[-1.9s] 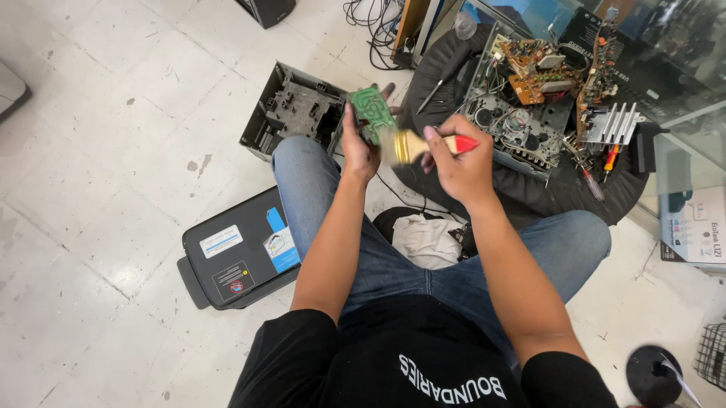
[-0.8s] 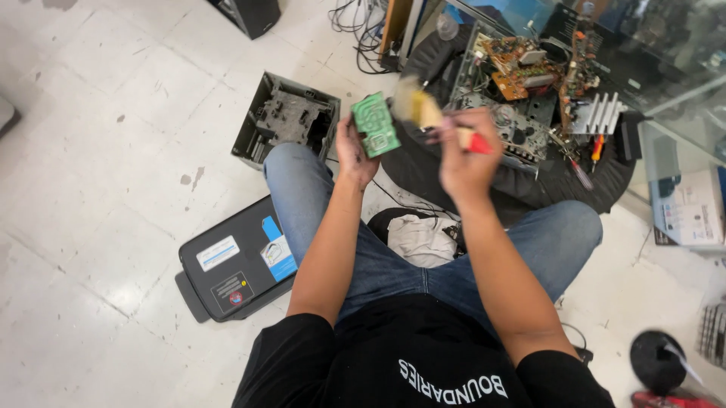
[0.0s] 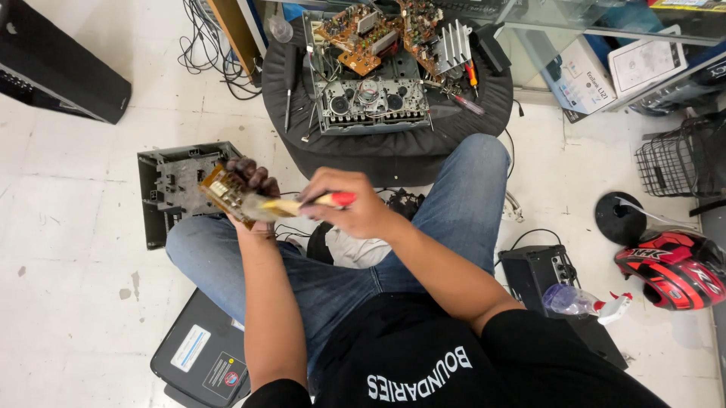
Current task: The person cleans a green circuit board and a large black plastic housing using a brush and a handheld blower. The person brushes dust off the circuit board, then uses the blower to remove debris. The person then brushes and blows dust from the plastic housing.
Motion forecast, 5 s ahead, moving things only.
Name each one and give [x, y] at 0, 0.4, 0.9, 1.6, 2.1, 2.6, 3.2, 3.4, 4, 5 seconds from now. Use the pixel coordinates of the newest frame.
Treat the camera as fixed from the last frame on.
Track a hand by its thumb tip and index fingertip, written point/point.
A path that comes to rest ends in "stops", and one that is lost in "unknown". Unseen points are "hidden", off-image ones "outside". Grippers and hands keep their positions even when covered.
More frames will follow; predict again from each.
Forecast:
small green and brown circuit board: [228, 193] [218, 185] [217, 194] [204, 201] [226, 159] [249, 160] [261, 157] [261, 153] [266, 163] [272, 177]
paintbrush with red-tipped handle: [295, 206] [498, 90] [497, 98] [490, 104] stops
black handheld blower: [490, 49] [490, 49] [490, 49] [481, 42] [480, 56] [327, 166] [317, 185] [318, 186] [321, 188] [317, 183]
left hand: [211, 183]/[228, 167] [193, 173]/[219, 152] [200, 177]/[217, 153] [172, 193]/[203, 190] [204, 150]/[219, 156] [237, 167]/[237, 164] [248, 161]/[249, 156] [275, 161]/[249, 151] [249, 161]/[249, 159] [242, 155]/[263, 147]
right hand: [301, 215]/[303, 204] [501, 99]/[499, 99] [489, 111]/[494, 103] [473, 52]/[491, 38] [493, 52]/[472, 60] [347, 167]/[317, 150] [322, 190]/[309, 179] [319, 193]/[313, 183] [321, 193]/[312, 185] [314, 188]/[318, 193]

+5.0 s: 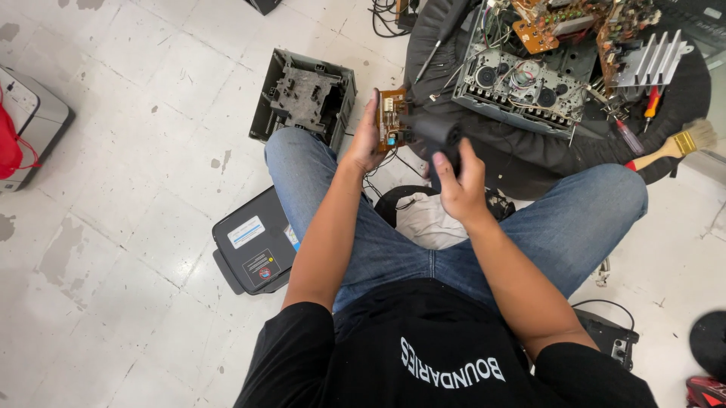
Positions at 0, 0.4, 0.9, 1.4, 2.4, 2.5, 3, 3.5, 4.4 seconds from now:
small green and brown circuit board: [391, 119] [394, 119] [384, 114] [379, 110] [380, 108] [382, 106] [381, 96] [391, 94] [406, 102]
black handheld blower: [440, 144] [452, 132] [449, 143] [450, 144] [455, 144] [457, 141] [428, 152] [431, 143] [451, 126]
left hand: [379, 86]/[396, 87] [378, 84]/[413, 86] [362, 81]/[398, 77] [351, 82]/[384, 92] [358, 84]/[380, 99] [360, 80]/[381, 94] [384, 98]/[382, 85] [396, 115]/[383, 79] [402, 124]/[406, 84]
right hand: [435, 148]/[434, 154] [460, 135]/[455, 140] [443, 145]/[445, 150] [449, 152]/[440, 138] [455, 149]/[446, 142] [450, 150]/[449, 139] [421, 169]/[435, 140] [426, 163]/[437, 137] [440, 145]/[455, 121]

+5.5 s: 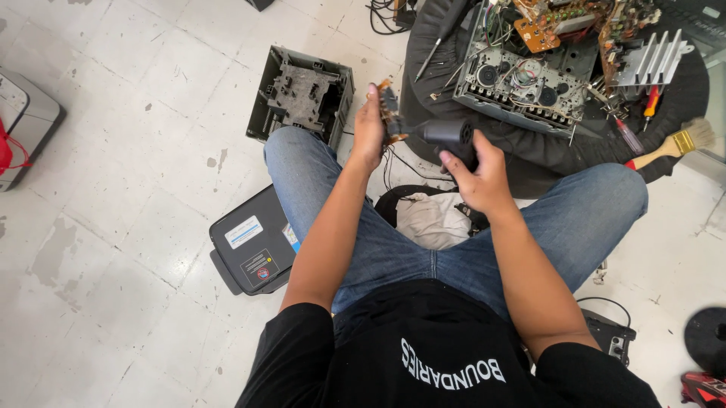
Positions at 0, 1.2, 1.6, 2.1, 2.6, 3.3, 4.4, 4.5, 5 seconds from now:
small green and brown circuit board: [390, 111] [392, 114] [402, 95] [397, 90] outside [614, 40] [560, 78] stops
black handheld blower: [453, 143] [465, 138] [464, 135] [493, 121] [556, 116] [667, 122] [611, 136] [606, 135] [603, 149]
left hand: [372, 87]/[395, 102] [385, 92]/[394, 101] [407, 103]/[398, 93] [395, 98]/[390, 97] outside [600, 22]/[609, 18] [380, 73]/[378, 63] [360, 90]/[357, 84] [305, 155]/[302, 162]
right hand: [441, 151]/[449, 152] [452, 146]/[457, 146] [450, 141]/[458, 138] [506, 131]/[491, 107] [564, 129]/[548, 109] [676, 138]/[656, 115] [602, 150]/[641, 134] [597, 149]/[635, 131] [646, 145]/[657, 148]

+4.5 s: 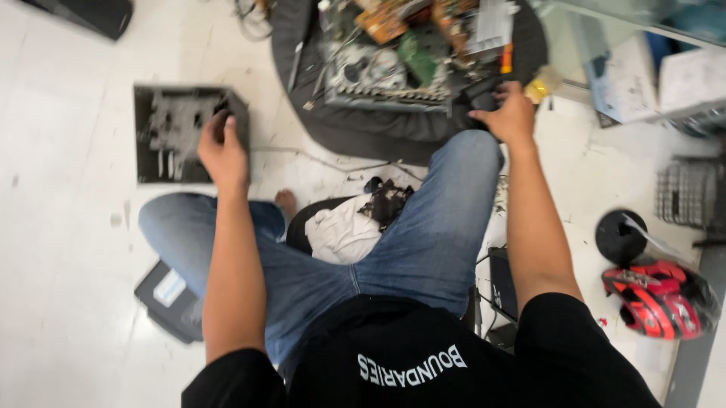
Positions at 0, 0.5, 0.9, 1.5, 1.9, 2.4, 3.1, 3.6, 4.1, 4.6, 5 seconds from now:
paintbrush with red-tipped handle: [535, 93] [523, 97] [536, 101] [544, 101] [546, 106] [476, 93] [348, 72] [336, 111] [314, 101] [265, 151] [213, 207]
dusty black plastic housing: [179, 127] [179, 127] [176, 131] [163, 131] [126, 128] [117, 124] [279, 112] [259, 130] [263, 161] [226, 167] [224, 168]
left hand: [230, 118]/[225, 113] [209, 191]/[210, 197] [173, 155]/[184, 182] [174, 160]/[183, 168] [150, 173]/[151, 199] [172, 201]/[161, 210] [300, 241]/[249, 220] [204, 212]/[187, 173] [227, 200]/[246, 191] [207, 208]/[214, 210] [195, 211]/[204, 200]
right hand: [474, 113]/[500, 89] [514, 97]/[523, 99] [526, 107]/[538, 108] [540, 106]/[549, 107] [548, 116]/[547, 116] [457, 112]/[457, 119] [355, 91]/[350, 100] [309, 105]/[317, 120] [303, 111]/[310, 122] [302, 149]/[292, 135] [223, 179]/[220, 174]

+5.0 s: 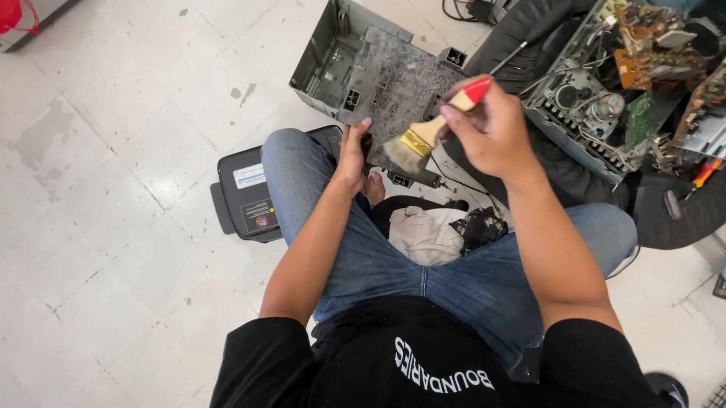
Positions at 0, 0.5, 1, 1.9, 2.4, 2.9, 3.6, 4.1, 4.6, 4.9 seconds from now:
paintbrush with red-tipped handle: [436, 127] [447, 80] [437, 104] [429, 120] [422, 135] [432, 130] [414, 138] [452, 123] [465, 128] [462, 122]
dusty black plastic housing: [402, 102] [390, 99] [397, 93] [373, 92] [366, 87] [357, 79] [355, 75] [384, 68] [407, 62] [405, 65]
left hand: [368, 122]/[366, 118] [367, 116]/[338, 121] [375, 110]/[341, 115] [345, 112]/[335, 103] [345, 116]/[325, 108] [348, 107]/[321, 99] [348, 107]/[324, 99] [376, 99]/[339, 109] [397, 93]/[346, 99] [395, 98]/[352, 104]
right hand: [445, 109]/[447, 103] [459, 72]/[465, 70] [438, 95]/[444, 95] [427, 116]/[442, 123] [425, 117]/[440, 124] [436, 113]/[453, 124] [418, 122]/[429, 130] [459, 114]/[469, 110] [471, 107]/[483, 116] [472, 103]/[481, 111]

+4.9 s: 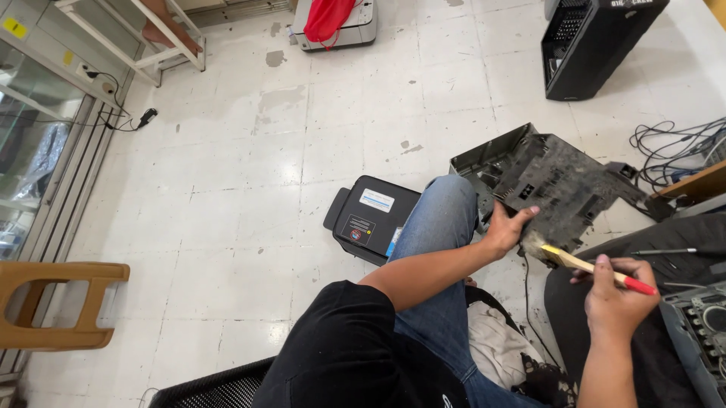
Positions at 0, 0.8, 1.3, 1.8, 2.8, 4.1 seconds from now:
paintbrush with red-tipped handle: [583, 264] [556, 253] [568, 246] [572, 252] [568, 245] [580, 259]
dusty black plastic housing: [560, 193] [537, 180] [532, 181] [546, 186] [546, 184] [530, 171]
left hand: [536, 207]/[495, 196] [513, 202]/[496, 186] [508, 204]/[493, 190] [523, 209]/[506, 190] [527, 209]/[507, 190] [501, 193]/[490, 195]
right hand: [602, 254]/[608, 266] [564, 245]/[571, 259] [582, 241]/[568, 251] [584, 238]/[574, 258] [547, 250]/[557, 252] [571, 256]/[583, 269]

